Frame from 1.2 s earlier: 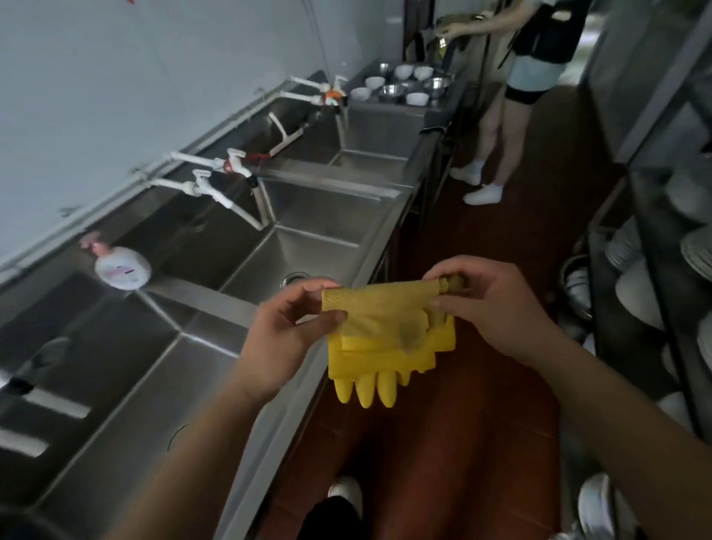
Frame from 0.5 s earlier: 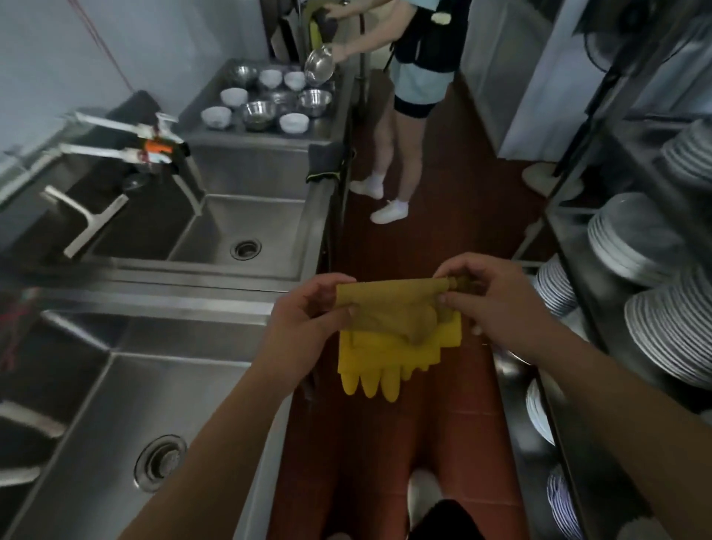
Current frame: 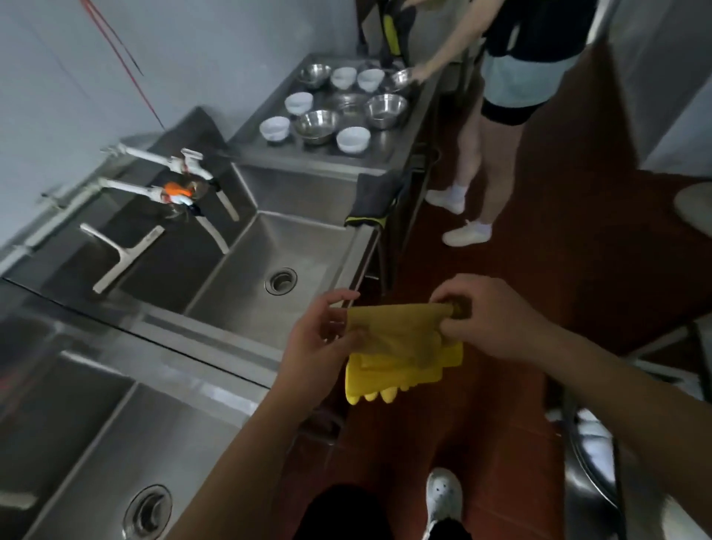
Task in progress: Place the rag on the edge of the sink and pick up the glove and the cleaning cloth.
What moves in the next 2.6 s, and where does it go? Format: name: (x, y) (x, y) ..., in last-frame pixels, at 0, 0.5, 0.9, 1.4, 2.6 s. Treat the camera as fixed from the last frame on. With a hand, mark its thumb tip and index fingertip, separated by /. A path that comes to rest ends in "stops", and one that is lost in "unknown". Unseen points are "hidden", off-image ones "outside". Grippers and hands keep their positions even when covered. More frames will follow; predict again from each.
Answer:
yellow rubber gloves and cleaning cloth bundle: (398, 346) (361, 231) (317, 187) (348, 243) (354, 226)
left hand: (363, 337)/(360, 295) (340, 237)/(341, 215) (295, 195)/(294, 174) (370, 276)/(359, 258) (371, 246)/(338, 234)
right hand: (437, 324)/(427, 309) (380, 210)/(370, 206) (329, 162)/(318, 160) (391, 241)/(380, 237) (371, 227)/(350, 221)

